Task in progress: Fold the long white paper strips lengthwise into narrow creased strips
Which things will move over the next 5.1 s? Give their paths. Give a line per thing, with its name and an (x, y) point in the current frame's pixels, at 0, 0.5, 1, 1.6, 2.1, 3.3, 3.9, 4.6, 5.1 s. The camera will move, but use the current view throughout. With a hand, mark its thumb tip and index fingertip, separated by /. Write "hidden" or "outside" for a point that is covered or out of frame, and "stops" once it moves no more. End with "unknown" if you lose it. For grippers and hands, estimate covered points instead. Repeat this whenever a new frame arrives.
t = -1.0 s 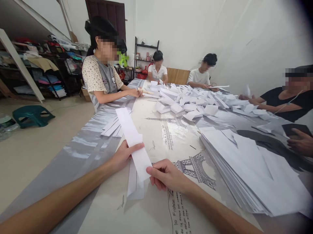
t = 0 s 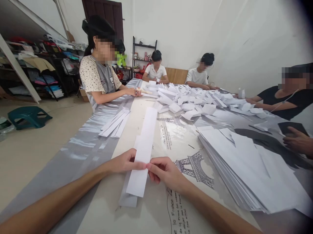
long white paper strip: (143, 151) (148, 158) (146, 161) (141, 169) (137, 175) (146, 165) (162, 184) (160, 185) (165, 188)
narrow folded white paper strip: (128, 177) (127, 176) (129, 175) (133, 171) (132, 172) (130, 174) (132, 164) stops
left hand: (148, 167)/(148, 174) (146, 174)/(134, 173) (148, 172)/(135, 172) (147, 168)/(134, 170) (145, 173)/(131, 171) (149, 155)/(137, 169) (151, 164)/(158, 154) (149, 162)/(151, 147) (150, 161)/(152, 149)
right hand: (148, 165)/(153, 180) (148, 162)/(156, 172) (154, 154)/(163, 165) (157, 150)/(166, 161) (167, 142)/(171, 149) (158, 151)/(160, 158) (160, 162)/(164, 168) (155, 161)/(146, 156) (152, 171)/(153, 168)

